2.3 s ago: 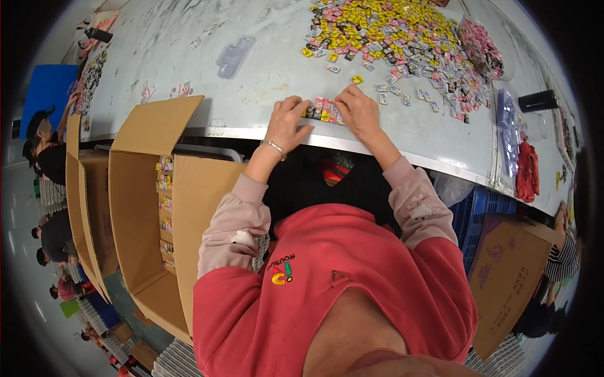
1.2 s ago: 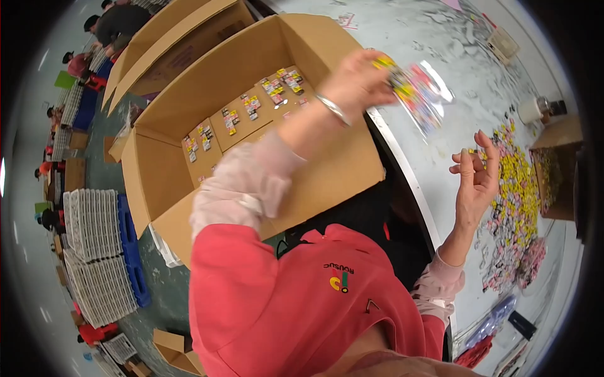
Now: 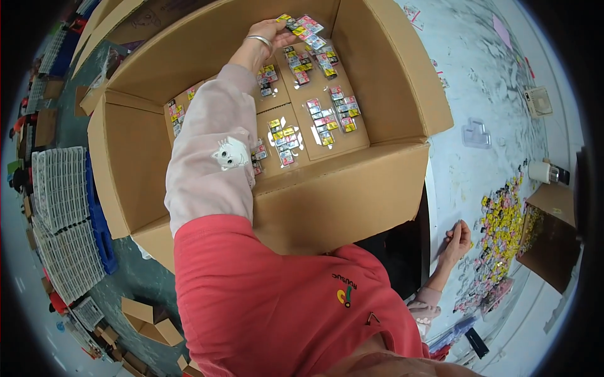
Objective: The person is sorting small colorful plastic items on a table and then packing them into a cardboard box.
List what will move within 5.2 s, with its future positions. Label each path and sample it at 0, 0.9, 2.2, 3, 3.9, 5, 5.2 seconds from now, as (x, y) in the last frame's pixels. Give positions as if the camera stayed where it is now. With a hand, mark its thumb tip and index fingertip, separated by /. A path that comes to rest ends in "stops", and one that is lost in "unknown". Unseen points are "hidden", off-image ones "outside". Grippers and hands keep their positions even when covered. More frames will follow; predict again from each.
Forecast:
clear blister tray filled with colorful items: (305, 31) (266, 78) stops
left hand: (284, 20)/(285, 21) (255, 63)/(255, 65) unknown
right hand: (460, 223)/(460, 221) (460, 223)/(461, 220) (453, 210)/(454, 206) (449, 215)/(449, 211) (481, 294)/(485, 292) (461, 317)/(461, 317) (460, 320)/(459, 320)

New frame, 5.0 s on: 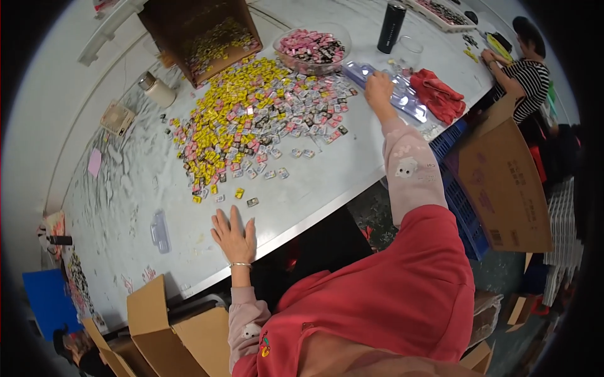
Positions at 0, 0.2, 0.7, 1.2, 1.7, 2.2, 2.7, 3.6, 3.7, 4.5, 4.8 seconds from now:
clear blister tray with a yellow and a white item: hidden hidden (378, 81) (246, 211) (234, 224) (229, 213) (234, 193) (235, 193) (235, 193) (234, 207) (234, 213)
left hand: (251, 222)/(233, 208) (253, 220)/(235, 206) (254, 218)/(235, 205) (227, 203)/(219, 197) (222, 222)/(220, 217) (224, 212)/(220, 204) (221, 196)/(224, 185) (218, 196)/(227, 183) (218, 196)/(227, 183) (216, 200)/(229, 183) (212, 216)/(221, 207)
right hand: (369, 83)/(371, 82) (374, 84)/(375, 83) (372, 80)/(376, 78) (261, 213)/(252, 210) (239, 166)/(232, 161) (226, 178)/(221, 176) (227, 167)/(224, 161) (237, 156)/(238, 150) (237, 157)/(239, 151) (234, 158)/(234, 152) (220, 207)/(206, 200)

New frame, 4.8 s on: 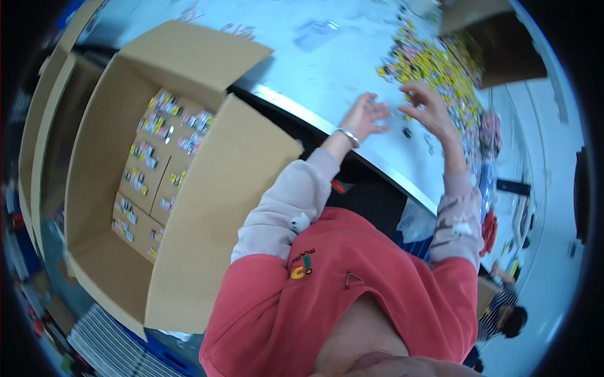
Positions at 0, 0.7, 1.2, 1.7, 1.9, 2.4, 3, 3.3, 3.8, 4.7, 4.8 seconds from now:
clear blister tray with a yellow and a white item: (380, 115) (381, 115) (384, 71) (372, 41) (368, 40) (392, 68) (397, 69) hidden hidden (418, 78) (416, 77)
clear blister tray: hidden hidden (355, 70) (356, 89) hidden hidden hidden hidden hidden hidden hidden
left hand: (368, 93)/(377, 98) (362, 92)/(376, 99) (352, 55)/(353, 60) (357, 94)/(360, 88) (359, 99)/(364, 93) (366, 99)/(369, 96) (370, 96)/(372, 93) (373, 96)/(375, 92) (372, 96)/(374, 92) (361, 100)/(367, 95) (361, 98)/(366, 92)
right hand: (404, 108)/(404, 91) (399, 114)/(398, 98) (391, 81)/(386, 84) (374, 46)/(370, 47) (374, 46)/(371, 47) (396, 49)/(396, 50) (411, 49)/(410, 54) (423, 54)/(422, 58) (431, 60)/(432, 65) (429, 73)/(427, 73) (424, 72)/(422, 72)

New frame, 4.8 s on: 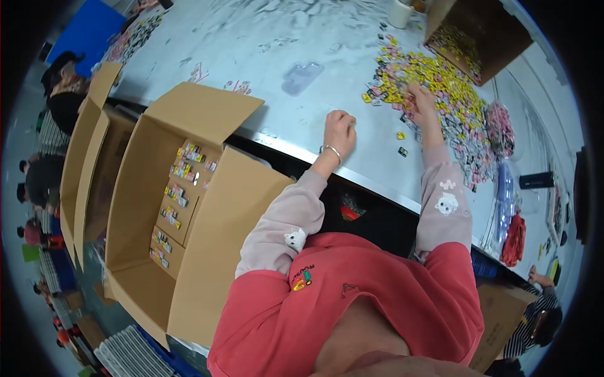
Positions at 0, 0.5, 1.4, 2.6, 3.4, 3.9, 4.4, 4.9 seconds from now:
clear blister tray with a yellow and a white item: (400, 92) (349, 69) (341, 63) (341, 63) (341, 63) (330, 61) stops
small stack of bluish clear trays: (302, 77) (302, 77) (306, 82) (366, 120) (361, 123) (361, 123) (369, 120) (335, 110)
left hand: (351, 126)/(355, 120) (328, 101)/(318, 83) (323, 98)/(313, 83) (352, 129)/(350, 126) (300, 108)/(301, 109) (293, 111)/(293, 111) (351, 135)/(353, 129) (283, 90)/(284, 89)
right hand: (409, 84)/(407, 85) (351, 78)/(350, 80) (341, 86)/(343, 78) (399, 140)/(405, 132) (348, 91)/(348, 85) (345, 73)/(343, 68) (403, 146)/(408, 131) (335, 125)/(330, 114)

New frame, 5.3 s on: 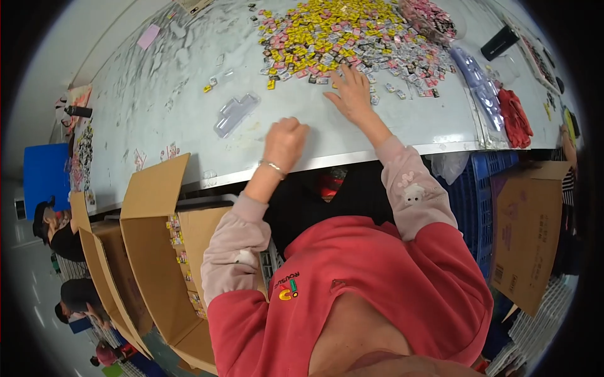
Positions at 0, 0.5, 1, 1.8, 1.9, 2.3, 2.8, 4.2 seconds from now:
clear blister tray: (291, 121) (274, 114) (269, 116) stops
left hand: (295, 133)/(300, 128) (270, 135)/(270, 131) (308, 123)/(298, 104) (323, 129)/(324, 115) (323, 127)/(326, 115) (331, 133)/(337, 119) (341, 134)/(346, 119) (348, 129)/(344, 115)
right hand: (325, 90)/(327, 73) (335, 66)/(332, 56) (357, 107)/(350, 90) (361, 79)/(361, 71) (362, 85)/(362, 77) (352, 131)/(352, 120) (362, 143)/(362, 135) (360, 115)/(360, 110)

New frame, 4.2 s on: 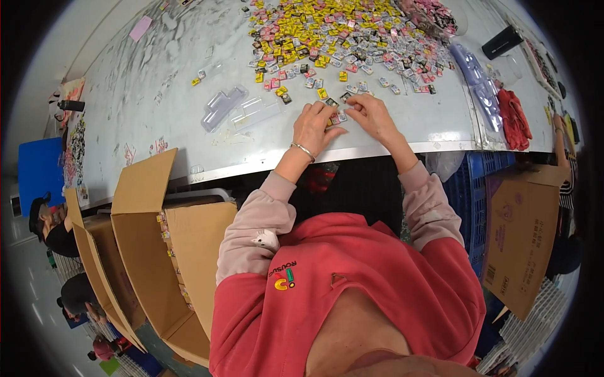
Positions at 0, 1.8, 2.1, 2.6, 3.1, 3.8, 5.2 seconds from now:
clear blister tray: (253, 112) (258, 110) (266, 112) stops
row of small colorful plastic items: (335, 119) (328, 122) (328, 122) (332, 119) (329, 122) (334, 120) (279, 110)
small black plastic item: (346, 96) (344, 90) (344, 90) (344, 90) (343, 89) (355, 111) (296, 102)
left hand: (338, 124)/(334, 109) (262, 125)/(262, 116) (282, 122)/(282, 112) (321, 132)/(321, 116) (309, 137)/(303, 117) (320, 135)/(318, 118) (267, 122)/(267, 108)
right hand: (351, 109)/(351, 104) (286, 99)/(281, 96) (322, 86)/(314, 80) (346, 124)/(336, 108) (349, 97)/(339, 85) (360, 119)/(353, 106) (294, 109)/(285, 100)

